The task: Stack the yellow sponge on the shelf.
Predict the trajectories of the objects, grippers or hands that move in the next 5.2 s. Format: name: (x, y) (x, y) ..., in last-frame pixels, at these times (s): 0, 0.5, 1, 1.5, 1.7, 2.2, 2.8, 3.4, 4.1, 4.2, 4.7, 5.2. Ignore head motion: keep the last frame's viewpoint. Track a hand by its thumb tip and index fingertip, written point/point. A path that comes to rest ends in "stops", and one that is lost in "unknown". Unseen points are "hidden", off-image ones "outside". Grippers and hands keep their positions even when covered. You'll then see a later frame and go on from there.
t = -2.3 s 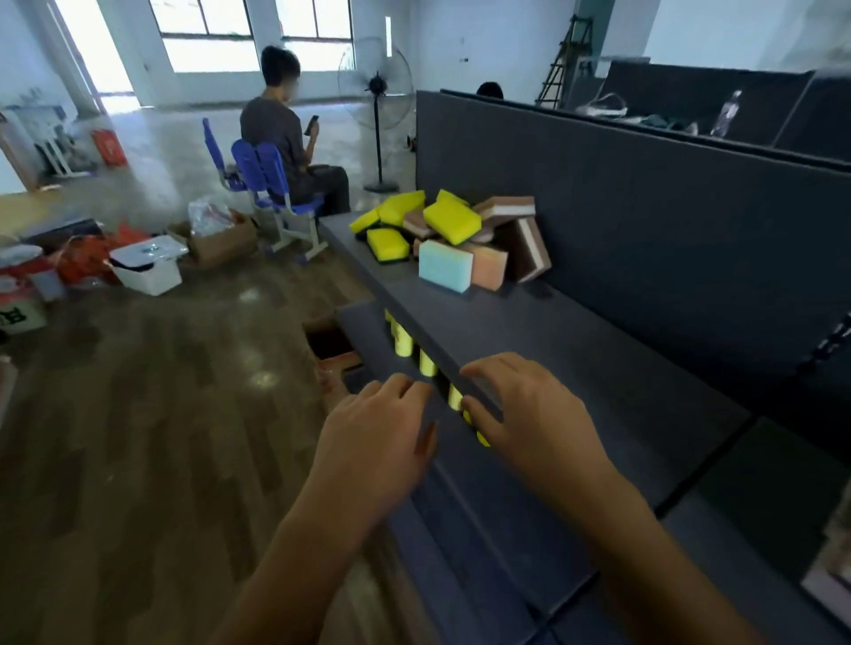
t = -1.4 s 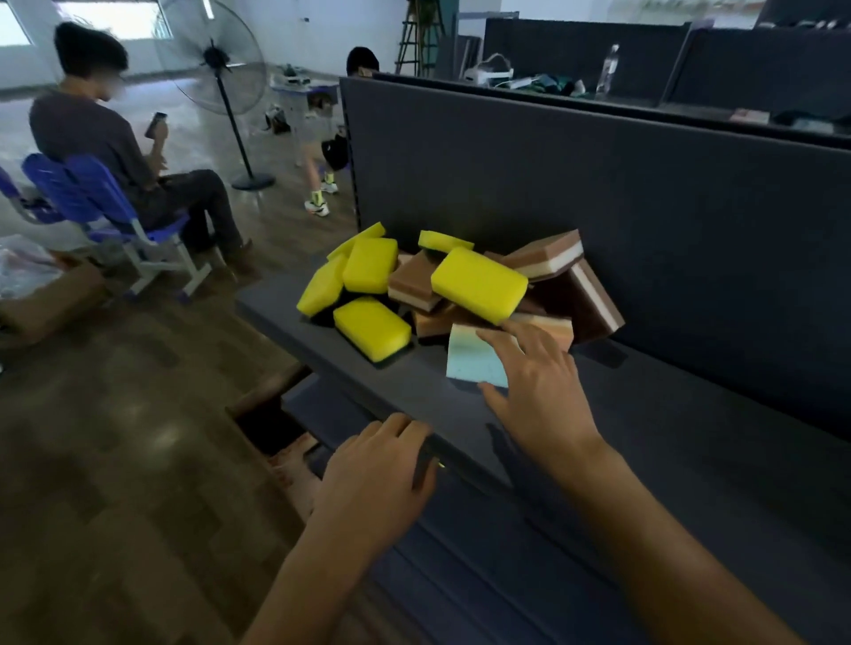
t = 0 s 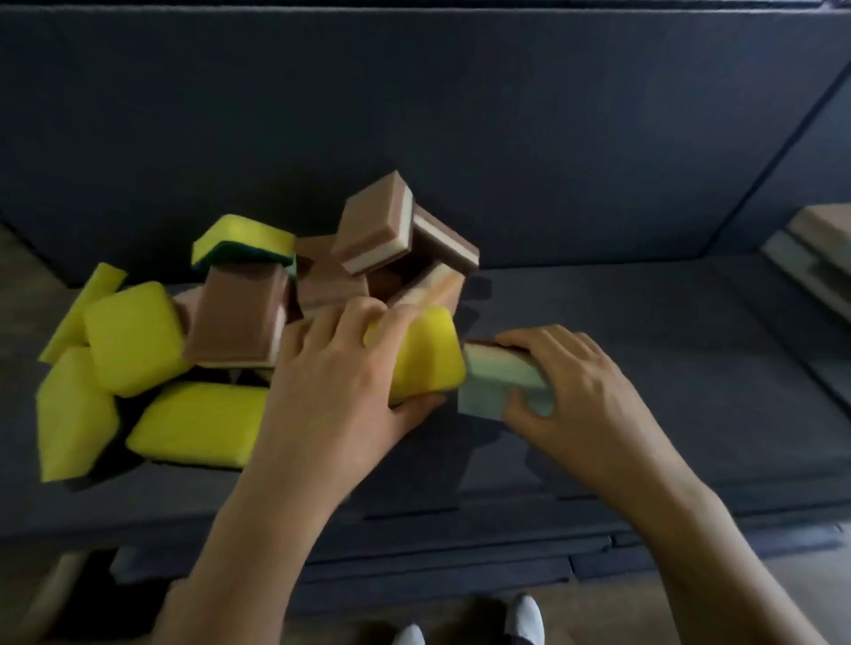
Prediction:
yellow sponge: (406, 354) (838, 423) outside outside outside outside outside outside stops
green sponge: (507, 382) outside outside outside outside outside outside outside outside outside outside outside
left hand: (435, 396)/(405, 313) outside/(827, 383) outside outside outside outside outside outside outside outside outside outside
right hand: (506, 397)/(491, 344) outside outside outside outside outside outside outside outside outside outside outside

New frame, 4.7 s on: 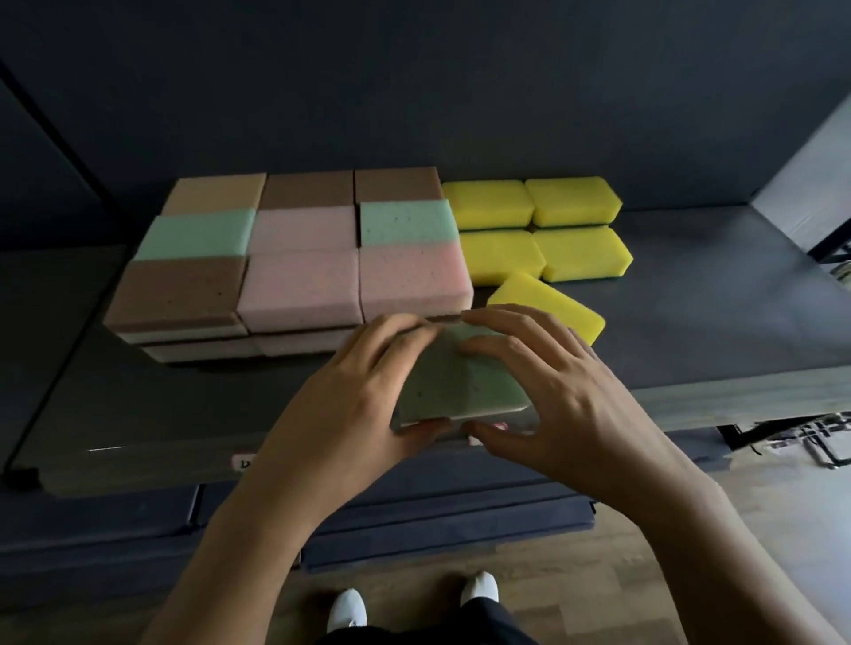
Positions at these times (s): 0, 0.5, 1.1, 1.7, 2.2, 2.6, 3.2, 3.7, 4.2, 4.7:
yellow sponge: (548, 309) (548, 309) (548, 309) (548, 309) (548, 309) (548, 309) (548, 309) (548, 309) (565, 314) (577, 313)
green sponge: (461, 372) (400, 399) (422, 370) (418, 368) (418, 364) stops
left hand: (458, 422)/(436, 328) (387, 446)/(390, 345) (342, 322)/(361, 271) (341, 314)/(371, 288) (342, 312)/(371, 290) (343, 312)/(371, 289) (349, 320)/(373, 287) (462, 395)/(479, 377) (563, 330)/(565, 320) (527, 294)/(523, 275)
right hand: (466, 419)/(463, 341) (403, 434)/(404, 377) (425, 401)/(420, 357) (425, 397)/(418, 362) (421, 395)/(414, 362) (417, 394)/(410, 361) (419, 389)/(419, 349) (525, 379)/(527, 351) (554, 350)/(567, 306) (582, 351)/(555, 303)

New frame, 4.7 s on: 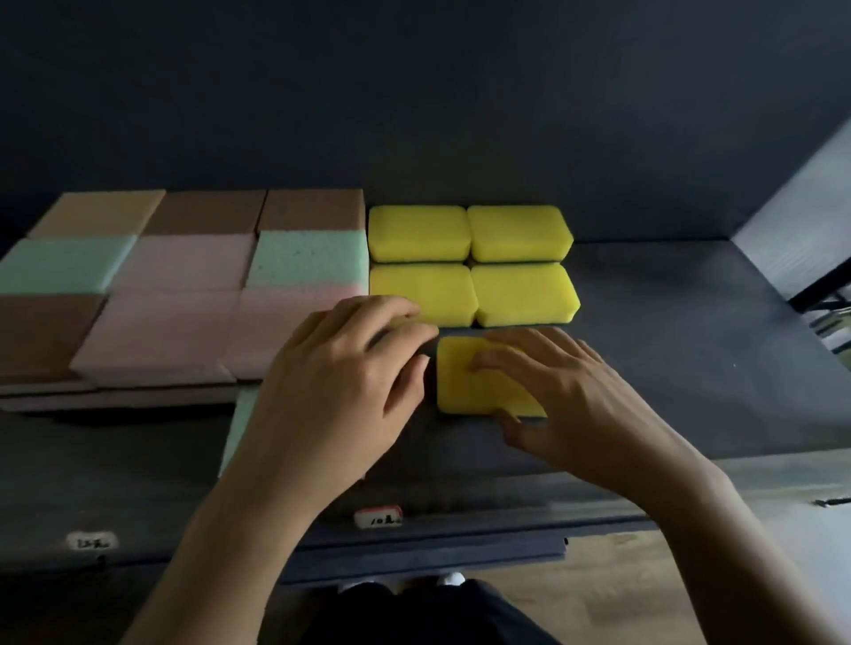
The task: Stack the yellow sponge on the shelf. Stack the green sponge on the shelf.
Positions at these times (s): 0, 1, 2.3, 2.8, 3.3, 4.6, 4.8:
yellow sponge: (492, 375) (422, 285) (416, 280) stops
left hand: (415, 360)/(422, 332) (359, 300)/(350, 279) (347, 280)/(344, 268) (198, 401)/(198, 361) outside outside outside
right hand: (492, 421)/(472, 359) (421, 321)/(407, 276) (404, 316)/(397, 271) (243, 377)/(239, 340) outside outside outside

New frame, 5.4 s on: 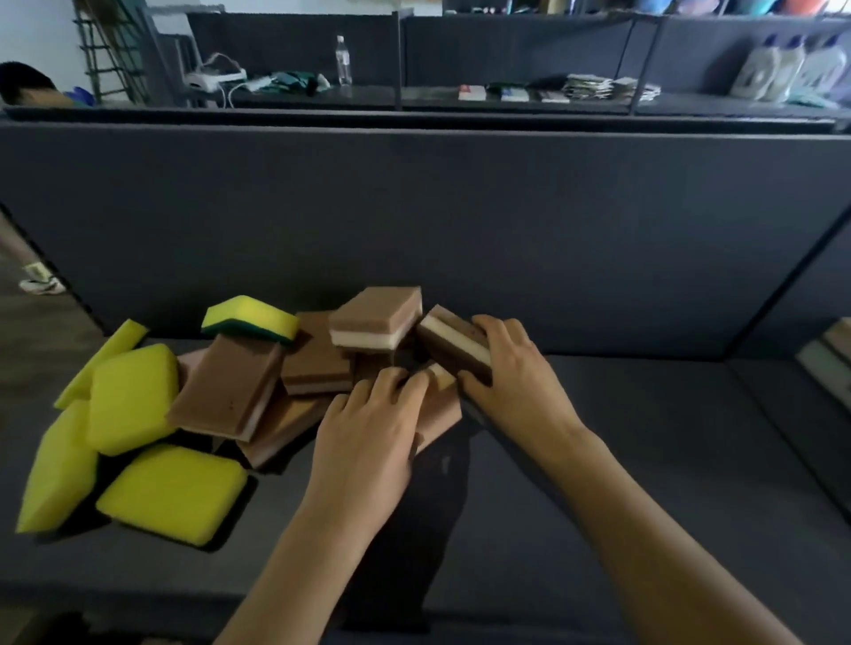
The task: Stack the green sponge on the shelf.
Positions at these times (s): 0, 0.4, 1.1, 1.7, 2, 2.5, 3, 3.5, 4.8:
orange layered sponge: (425, 410) (583, 458) outside outside outside outside outside stops
brown layered sponge: (459, 343) (672, 434) outside outside outside outside outside outside outside
left hand: (412, 448)/(423, 385) (556, 499)/(590, 426) outside outside outside outside outside outside outside
right hand: (461, 369)/(473, 317) (670, 472)/(698, 408) outside outside outside outside outside outside outside

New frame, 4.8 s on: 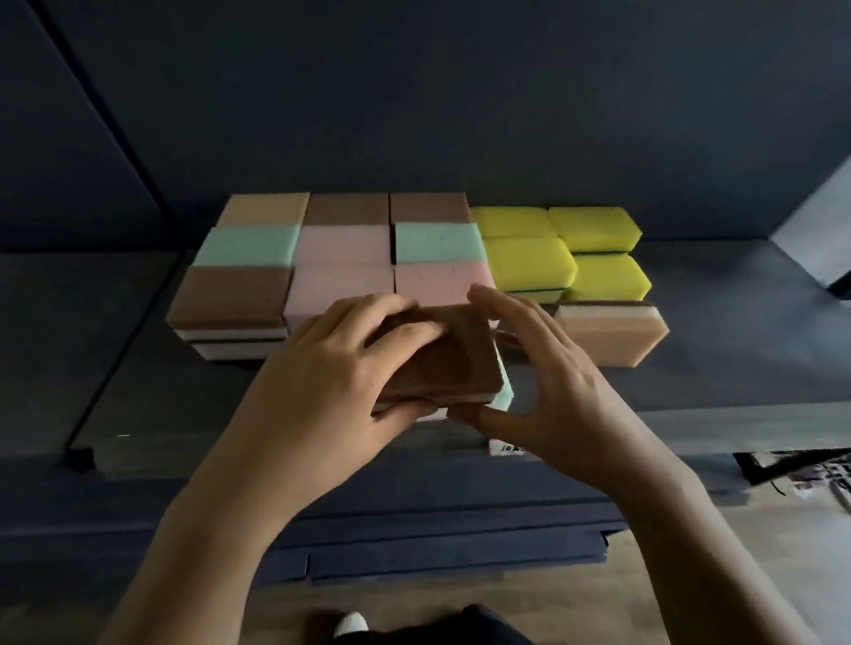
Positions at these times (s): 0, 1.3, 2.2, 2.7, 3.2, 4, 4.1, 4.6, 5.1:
orange layered sponge: (612, 334) (612, 334) (612, 334) (612, 334) (612, 334) (642, 339) (632, 340) (407, 393) (110, 450)
brown layered sponge: (436, 356) (355, 382) (356, 375) (353, 371) (344, 377) stops
left hand: (417, 407)/(426, 323) (342, 428)/(351, 364) (363, 417)/(367, 377) (375, 417)/(372, 377) (545, 377)/(544, 338) (598, 364)/(636, 301) (595, 370)/(627, 301) (399, 464)/(383, 333) (97, 524)/(103, 400)
right hand: (456, 411)/(478, 293) (418, 413)/(415, 366) (417, 408)/(413, 362) (418, 410)/(417, 362) (571, 392)/(569, 357) (648, 369)/(657, 304) (637, 372)/(645, 305) (425, 392)/(417, 330) (124, 516)/(145, 390)

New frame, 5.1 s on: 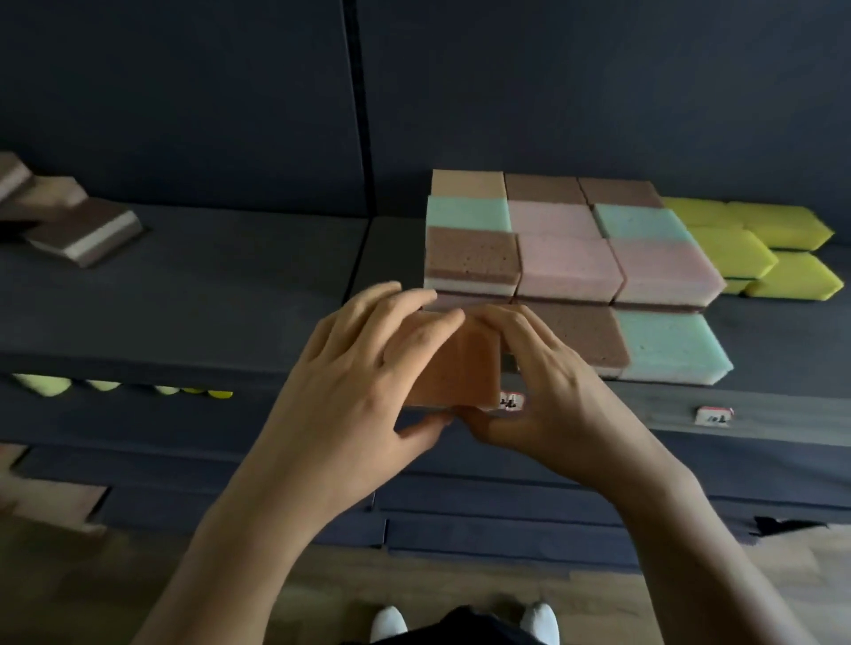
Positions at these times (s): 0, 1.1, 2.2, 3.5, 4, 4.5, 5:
orange layered sponge: (445, 360) (473, 332) (478, 326) (478, 318) (478, 318) (478, 318) hidden
left hand: (444, 418)/(445, 317) (470, 371)/(472, 314) (482, 357)/(489, 329) (559, 367)/(575, 332) (566, 368)/(577, 329) (355, 361)/(347, 334) outside
right hand: (450, 417)/(465, 315) (545, 363)/(530, 322) (545, 365)/(532, 323) (632, 380)/(629, 326) (622, 374)/(622, 322) (386, 348)/(368, 319) (27, 355)/(10, 321)

